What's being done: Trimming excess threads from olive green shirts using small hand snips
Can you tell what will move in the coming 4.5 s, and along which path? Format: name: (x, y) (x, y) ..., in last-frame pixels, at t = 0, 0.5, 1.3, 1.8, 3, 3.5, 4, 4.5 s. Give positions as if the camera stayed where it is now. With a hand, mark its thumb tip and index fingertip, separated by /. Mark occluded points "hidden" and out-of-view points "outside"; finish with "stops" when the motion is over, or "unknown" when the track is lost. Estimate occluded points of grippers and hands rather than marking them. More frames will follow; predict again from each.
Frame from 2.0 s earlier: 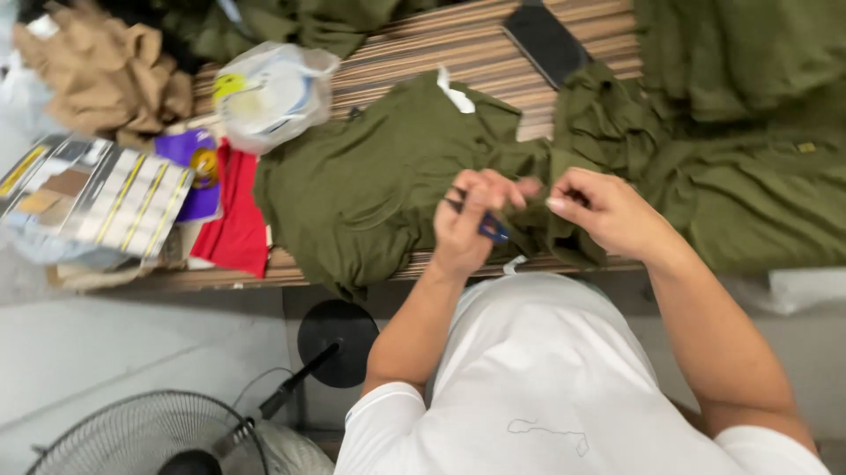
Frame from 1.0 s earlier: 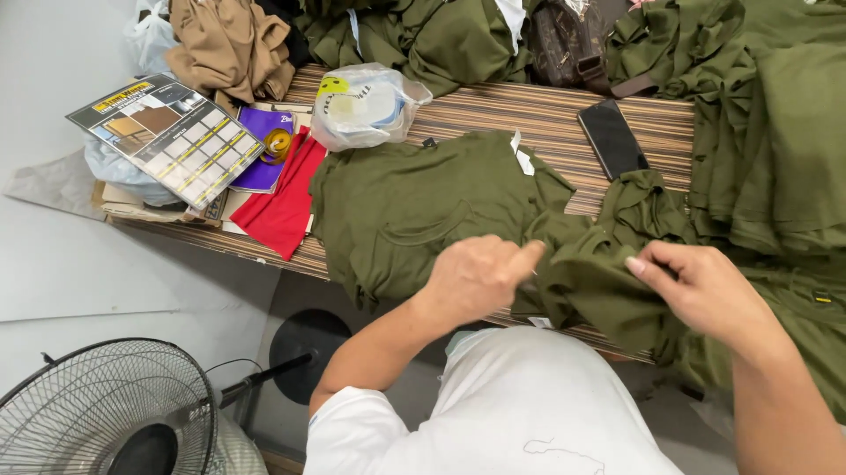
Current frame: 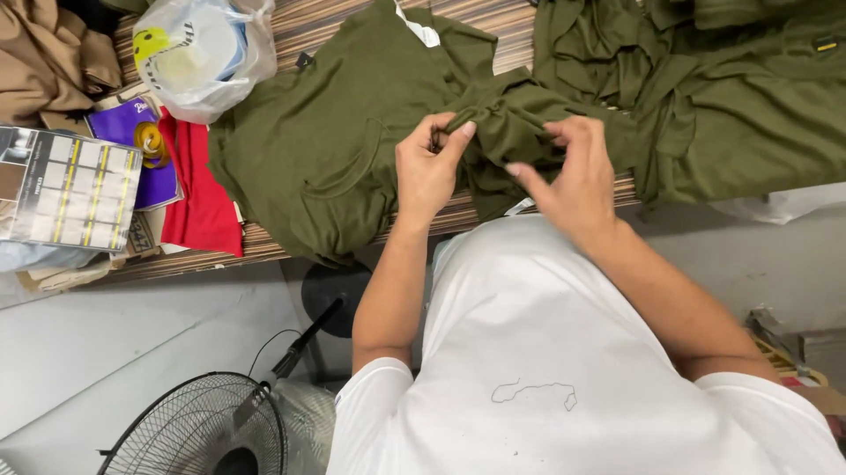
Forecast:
small blue-handled thread snips: (439, 137) (450, 131) (428, 157) (430, 195) (554, 180) (550, 185) (546, 182) (542, 185)
olive green shirt: (513, 129) (518, 125) (524, 138) (531, 163) (550, 140) (543, 146) stops
left hand: (467, 128)/(463, 123) (471, 110)/(476, 102) (456, 134)/(456, 135) (464, 187)/(448, 202) (554, 190)/(551, 148) (555, 198)/(545, 156) (554, 194)/(546, 154) (551, 192)/(541, 151)
right hand: (517, 165)/(550, 130) (524, 146)/(528, 126) (602, 116)/(601, 112) (590, 157)/(593, 153) (576, 161)/(558, 151) (573, 171)/(552, 162) (569, 171)/(553, 167) (563, 175)/(548, 173)

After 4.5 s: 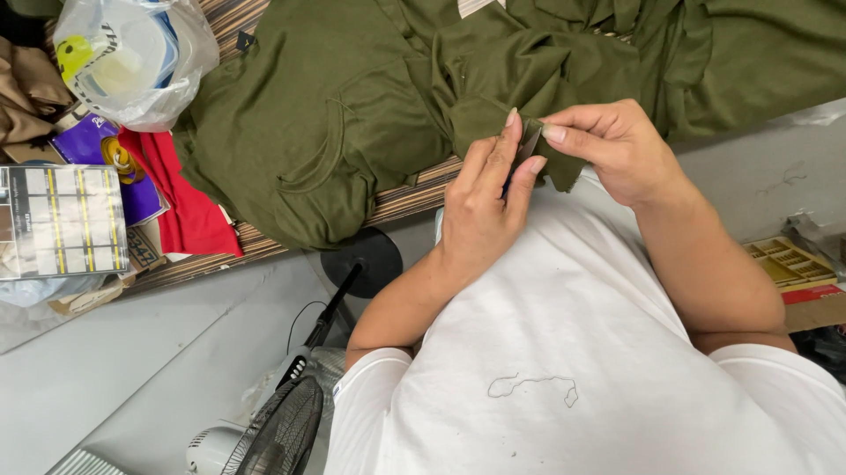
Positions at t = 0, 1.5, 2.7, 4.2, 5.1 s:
small blue-handled thread snips: (522, 156) (491, 173) (410, 109) (400, 102) (461, 85)
olive green shirt: (518, 103) (534, 109) (482, 107) (481, 99) (509, 104)
left hand: (535, 161)/(516, 116) (516, 166)/(504, 120) (428, 95)/(433, 60) (419, 72)/(421, 33) (489, 75)/(480, 93)
right hand: (550, 134)/(532, 133) (526, 152)/(519, 136) (530, 80)/(521, 89) (500, 65)/(509, 13) (508, 86)/(499, 65)

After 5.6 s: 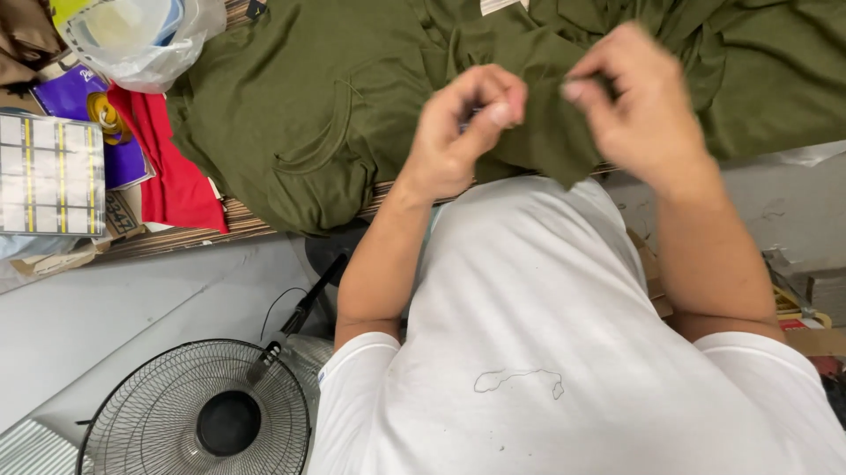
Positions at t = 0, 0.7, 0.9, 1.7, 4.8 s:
small blue-handled thread snips: (468, 116) (438, 87) (387, 96) (513, 97) (440, 74)
olive green shirt: (542, 106) (552, 93) (517, 105) (509, 92) (488, 141)
left hand: (509, 106)/(501, 124) (474, 74)/(470, 79) (421, 88)/(411, 106) (519, 105)/(506, 80) (454, 88)/(434, 53)
right hand: (575, 81)/(577, 78) (690, 25)/(697, 29) (657, 12)/(653, 37) (556, 36)/(558, 56) unknown

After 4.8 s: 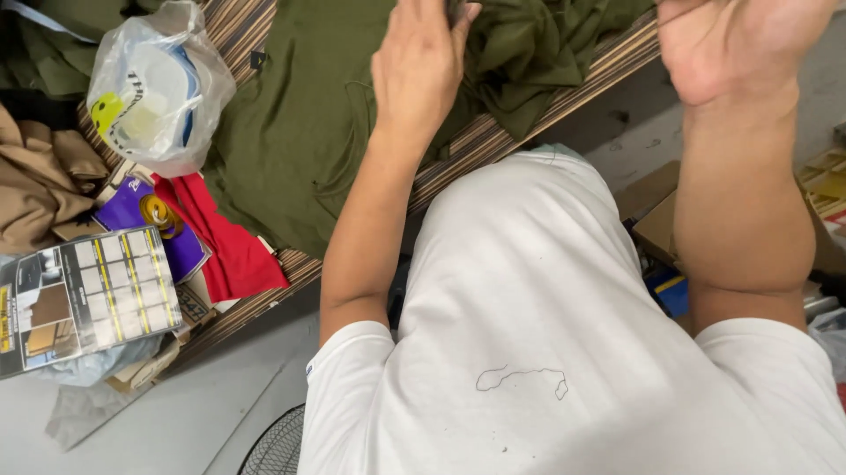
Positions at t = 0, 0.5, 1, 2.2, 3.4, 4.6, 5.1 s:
small blue-handled thread snips: (453, 9) hidden hidden (416, 100) (483, 102) (480, 44) (477, 70)
olive green shirt: (522, 55) (565, 38) (564, 38) (474, 57) (568, 31) outside (543, 28)
left hand: (471, 16)/outside (529, 42)/outside (531, 34)/(538, 2) (436, 95)/(429, 111) (513, 64)/(504, 71) (494, 37)/(498, 15) (480, 82)/(471, 54)

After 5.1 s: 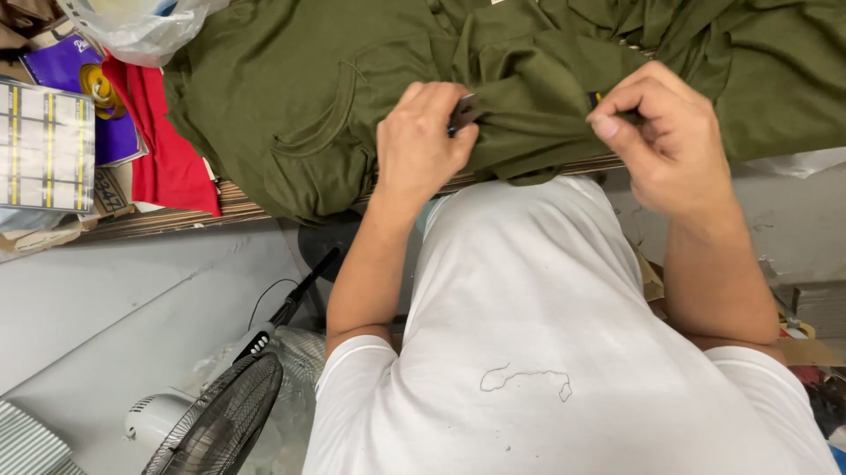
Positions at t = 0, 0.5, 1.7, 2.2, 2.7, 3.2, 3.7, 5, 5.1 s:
small blue-handled thread snips: (463, 115) (493, 167) (426, 129) (533, 121) (541, 130) (538, 131) (536, 131) stops
olive green shirt: (531, 112) (568, 130) (531, 122) (554, 95) (554, 88) (550, 90) stops
left hand: (462, 126)/(463, 99) (521, 157)/(521, 157) (452, 138)/(448, 142) (535, 131)/(537, 83) (553, 142)/(541, 91) (550, 143)/(537, 93) (548, 143)/(536, 94) (546, 141)/(530, 92) (543, 140)/(527, 92)
right hand: (603, 119)/(598, 124) (694, 100)/(679, 99) (574, 124)/(561, 113) (581, 66)/(563, 89) (587, 76)/(551, 96) (584, 82)/(547, 101) (580, 86)/(577, 129) (581, 101)/(556, 115) (578, 100)/(548, 109)

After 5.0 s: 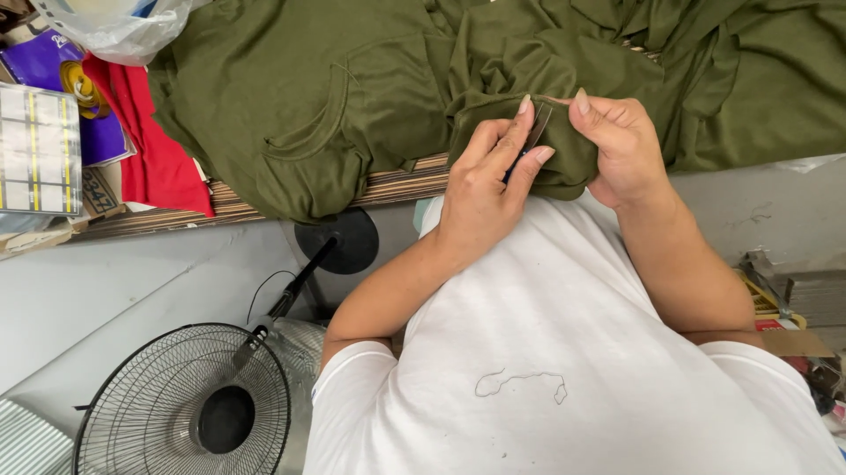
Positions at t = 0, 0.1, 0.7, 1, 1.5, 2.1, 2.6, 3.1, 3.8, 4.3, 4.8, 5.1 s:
small blue-handled thread snips: (530, 139) (528, 139) (511, 151) (508, 157) (428, 124) (494, 158) (486, 134) (492, 143) (506, 174) (437, 163) (487, 164) (471, 162)
olive green shirt: (542, 99) (541, 99) (533, 105) (534, 107) (517, 118) (522, 108) (525, 109) (522, 113) (527, 120) (522, 128) (533, 129) (535, 131)
left hand: (542, 154)/(527, 105) (540, 153)/(524, 105) (534, 159)/(514, 114) (527, 157)/(512, 121) (438, 133)/(439, 93) (532, 142)/(517, 107) (492, 123)/(486, 118) (505, 138)/(503, 121) (524, 177)/(519, 187) (469, 149)/(462, 168) (516, 161)/(505, 149) (500, 156)/(500, 145)
right hand: (580, 107)/(554, 120) (576, 106)/(546, 113) (547, 127)/(545, 136) (541, 122)/(531, 114) (536, 133)/(522, 121) (529, 130)/(520, 117) (525, 138)/(517, 126) (521, 141)/(513, 130) (536, 183)/(528, 187) (553, 158)/(543, 148) (551, 154)/(536, 145) (553, 149)/(534, 142)

